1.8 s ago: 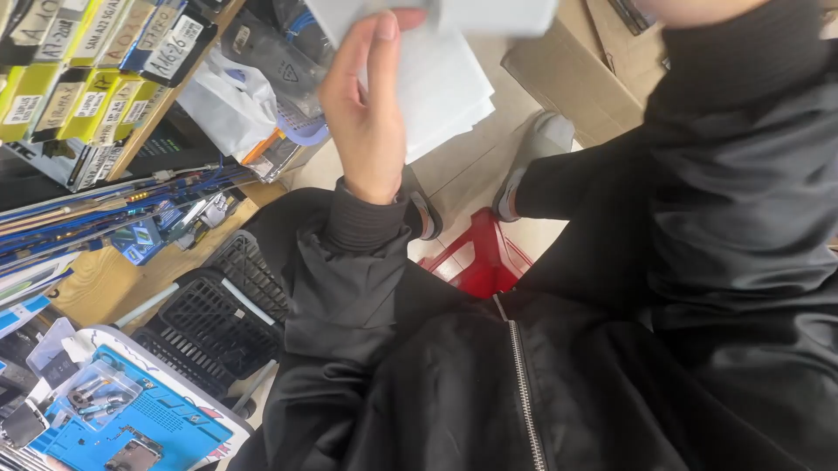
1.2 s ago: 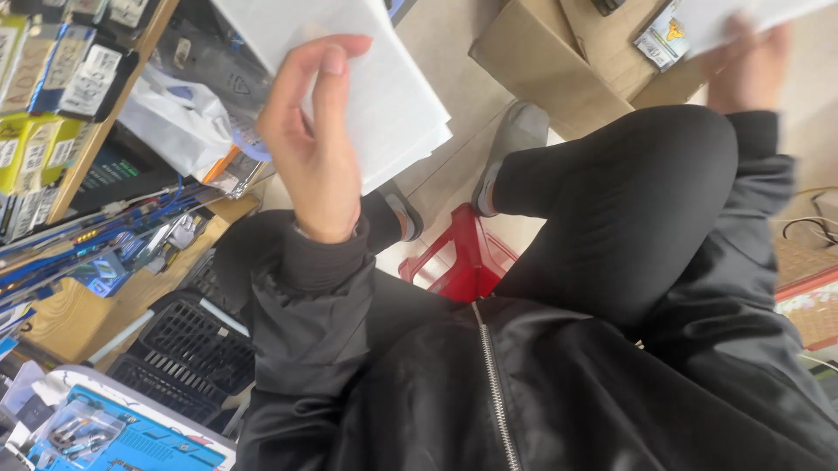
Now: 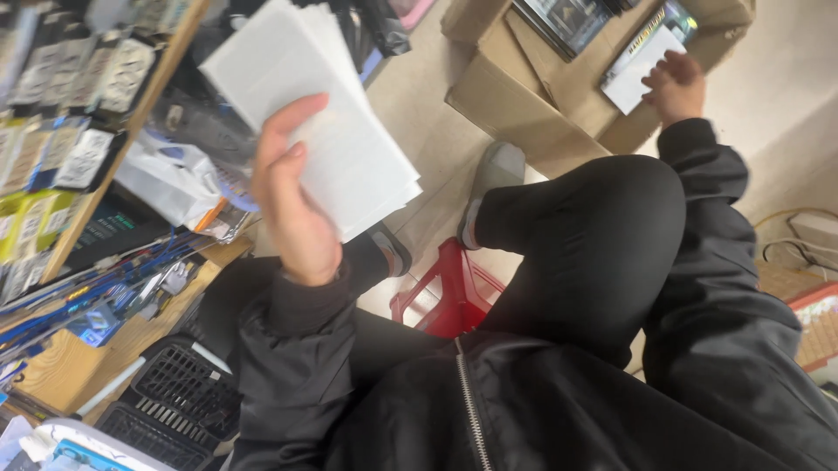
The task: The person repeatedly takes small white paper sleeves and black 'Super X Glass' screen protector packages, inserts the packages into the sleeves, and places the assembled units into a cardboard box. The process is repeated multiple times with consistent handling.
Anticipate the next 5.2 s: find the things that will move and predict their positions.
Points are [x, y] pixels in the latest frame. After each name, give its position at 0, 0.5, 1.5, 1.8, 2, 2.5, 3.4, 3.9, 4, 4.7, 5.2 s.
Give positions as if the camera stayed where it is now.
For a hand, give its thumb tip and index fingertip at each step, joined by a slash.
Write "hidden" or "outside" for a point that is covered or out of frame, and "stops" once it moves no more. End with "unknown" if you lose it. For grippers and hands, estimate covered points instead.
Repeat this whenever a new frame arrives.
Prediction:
stack of white paper sleeves: [314, 120] [287, 161] [237, 152] [251, 144] [250, 144] [291, 146] [229, 141] [233, 141] [223, 144] [182, 159] [193, 153]
white paper sleeve: hidden hidden [331, 150] [349, 152] [351, 152] [364, 158] [306, 137] [340, 192] [333, 195] [299, 197] [315, 195]
black Super X Glass screen protector: hidden hidden hidden hidden hidden [348, 15] outside [306, 58] [299, 60] [207, 66] [239, 63]
left hand: [299, 152]/[321, 105] [283, 172]/[273, 135] [314, 186]/[326, 174] [332, 188]/[325, 199] [328, 186]/[332, 158] [353, 196]/[366, 161] [286, 163]/[303, 201] [298, 166]/[316, 198] [292, 171]/[275, 220] [234, 166]/[274, 204] [259, 168]/[284, 211]
right hand: [657, 68]/[665, 53] outside/[414, 6] [314, 37]/[297, 35] [327, 4]/[347, 51] [319, 42]/[332, 62] outside outside outside outside [315, 182]/[259, 146] [330, 143]/[299, 132]

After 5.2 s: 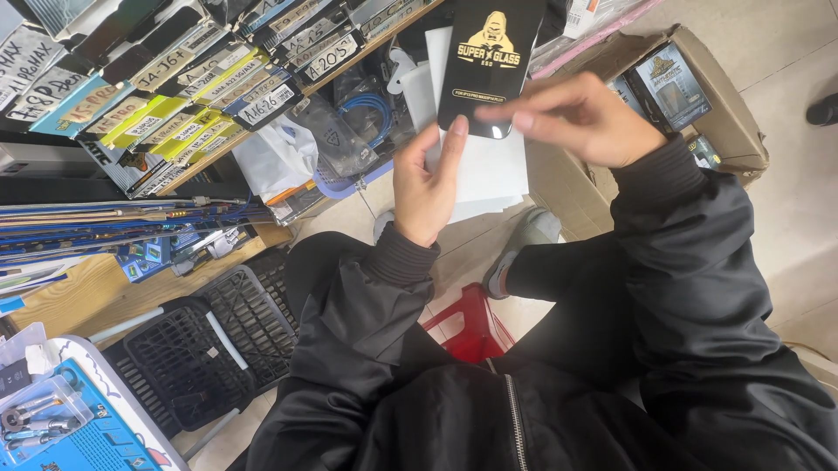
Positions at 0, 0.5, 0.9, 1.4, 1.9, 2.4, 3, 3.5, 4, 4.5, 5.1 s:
stack of white paper sleeves: [419, 102] [443, 103] [428, 101] [429, 100] [449, 101] [430, 100] [452, 102] [438, 100] [432, 100] [449, 104] [418, 100]
white paper sleeve: [487, 157] [501, 169] [494, 163] [496, 162] [504, 174] [495, 167] [505, 176] [500, 169] [495, 167] [504, 178] [487, 162]
black Super X Glass screen protector: [488, 52] [520, 66] [500, 57] [505, 57] [528, 71] [505, 62] [531, 72] [514, 63] [506, 64] [529, 75] [489, 53]
left hand: [463, 124]/[452, 165] [483, 136]/[441, 174] [471, 129]/[448, 171] [473, 129]/[437, 171] [489, 139]/[450, 176] [468, 138]/[475, 147] [489, 141]/[453, 177] [480, 134]/[442, 173] [467, 138]/[475, 145] [488, 142]/[465, 176] [462, 129]/[457, 152]
right hand: [516, 122]/[486, 113] [607, 14]/outside [529, 93]/[484, 65] [553, 77]/[488, 84] [604, 15]/outside [517, 118]/[473, 103] outside [536, 86]/[506, 30] [515, 123]/[470, 106] [595, 20]/outside [508, 137]/[466, 104]

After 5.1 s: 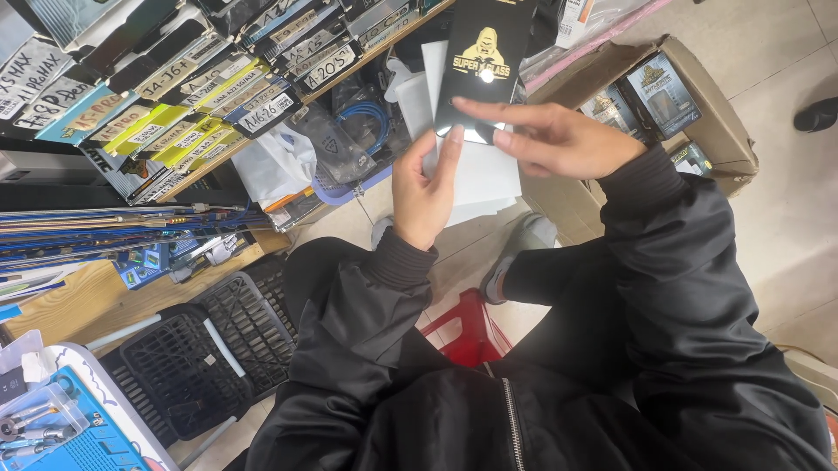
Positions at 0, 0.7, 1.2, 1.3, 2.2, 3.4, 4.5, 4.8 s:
stack of white paper sleeves: [414, 107] [433, 107] [419, 108] [413, 107] [419, 107] [397, 108] [437, 109] [425, 109]
black Super X Glass screen protector: [482, 63] [505, 74] [489, 67] [481, 62] [487, 67] [458, 55] [510, 77] [496, 69]
left hand: [457, 136]/[452, 158] [473, 140]/[436, 177] [462, 133]/[433, 175] [457, 131]/[433, 173] [462, 134]/[431, 176] [440, 138]/[448, 137] [476, 141]/[440, 181] [466, 138]/[434, 177]
right hand: [501, 143]/[461, 111] [577, 32]/outside [524, 84]/[491, 39] [515, 95]/[476, 58] [582, 28]/[509, 25] [504, 131]/[465, 118] [572, 33]/outside [521, 82]/[497, 30]

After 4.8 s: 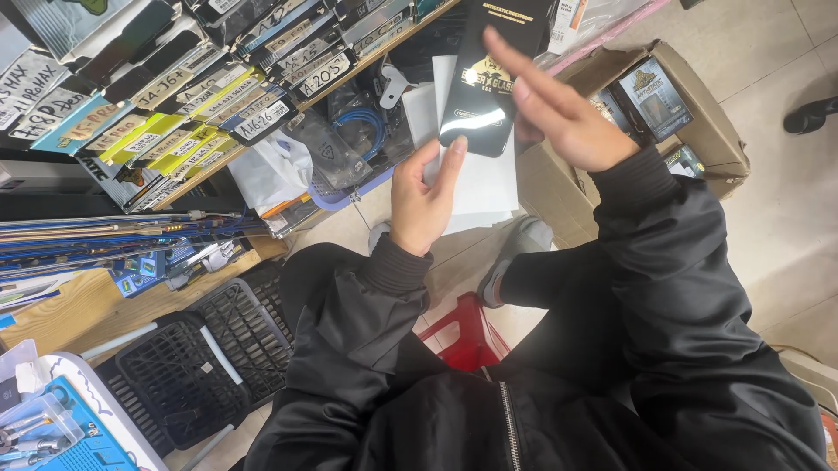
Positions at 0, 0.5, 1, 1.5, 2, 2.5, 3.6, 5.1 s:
stack of white paper sleeves: [420, 115] [418, 115] [442, 118] [427, 116] [424, 116] [431, 114] [396, 111] [450, 112]
white paper sleeve: [483, 177] [482, 177] [494, 187] [487, 182] [485, 179] [491, 183] [469, 167] [496, 196]
black Super X Glass screen protector: [490, 76] [486, 76] [514, 89] [500, 82] [494, 79] [506, 84] [461, 65] [565, 33]
left hand: [461, 144]/[430, 182] [456, 147]/[462, 154] [480, 153]/[445, 190] [467, 147]/[436, 184] [461, 149]/[468, 143] [472, 147]/[435, 185] [440, 146]/[448, 142] [475, 150]/[471, 172]
right hand: [513, 89]/[490, 38] [513, 112]/[480, 113] [568, 32]/outside [505, 111]/[476, 61] [489, 143]/[450, 135] [559, 44]/[521, 25] [498, 151]/[463, 130] [573, 32]/[573, 17]

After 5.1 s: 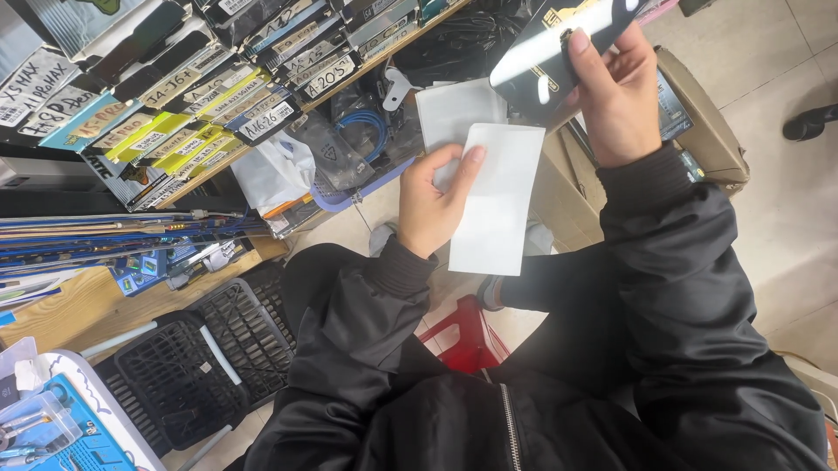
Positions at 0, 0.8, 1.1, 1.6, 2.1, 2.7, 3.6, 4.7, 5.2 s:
stack of white paper sleeves: [452, 115] [440, 115] [445, 114] [444, 114] [439, 114] [445, 110] [457, 191] [477, 291] [463, 273]
white paper sleeve: [496, 199] [492, 196] [491, 200] [491, 201] [488, 200] [486, 200] [554, 302] [607, 358] [663, 214]
black Super X Glass screen protector: [566, 39] [533, 62] [521, 88] [515, 91] [504, 101] hidden hidden hidden hidden
left hand: [476, 153]/[472, 175] [470, 146]/[465, 180] [473, 151]/[465, 182] [473, 150]/[461, 185] [472, 150]/[467, 180] [471, 149]/[473, 166] [462, 203]/[476, 192] [472, 291]/[480, 268] [460, 276]/[469, 270]
right hand: [573, 38]/[573, 24] [525, 80]/[547, 87] [519, 84]/[553, 1] [529, 71]/[535, 26] [520, 84]/[513, 71] [505, 122]/[513, 144] [536, 263]/[529, 246] [611, 294]/[583, 272] [653, 224]/[657, 219]

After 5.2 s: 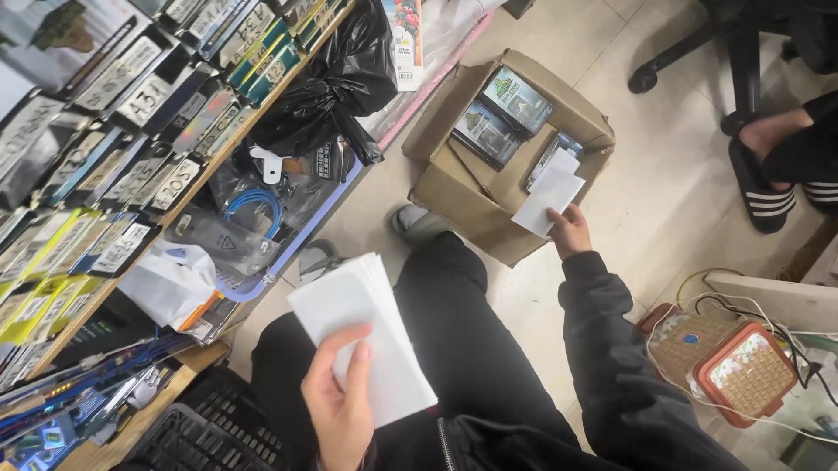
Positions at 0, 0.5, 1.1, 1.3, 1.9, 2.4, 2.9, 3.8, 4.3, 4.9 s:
stack of white paper sleeves: [364, 340] [336, 340] [329, 334] [324, 295] [307, 177] [248, 175] [261, 147] [276, 165] [269, 160] [312, 245]
white paper sleeve: [549, 201] [555, 180] [548, 173] [548, 173] hidden hidden hidden hidden hidden hidden
white paper sleeve: hidden hidden hidden hidden hidden [308, 171] [324, 177] [319, 182] [320, 214] [301, 196]
black Super X Glass screen protector: hidden hidden hidden hidden hidden hidden hidden [375, 43] [322, 113] [276, 98]
left hand: [361, 345]/[371, 334] [338, 345]/[346, 343] [331, 341]/[340, 337] [326, 297]/[338, 285] [311, 178]/[272, 136] [267, 168]/[244, 132] [310, 181]/[299, 154] [299, 179]/[318, 176] [296, 175]/[314, 196] [264, 161]/[288, 167]
right hand: [551, 208]/[554, 202] [560, 190]/[567, 187] [556, 173]/[569, 166] [538, 84]/[531, 85] [300, 116]/[294, 94] [296, 95]/[302, 97] [318, 95]/[325, 103] outside/[409, 29] [334, 61]/[330, 17] [299, 164]/[290, 177]

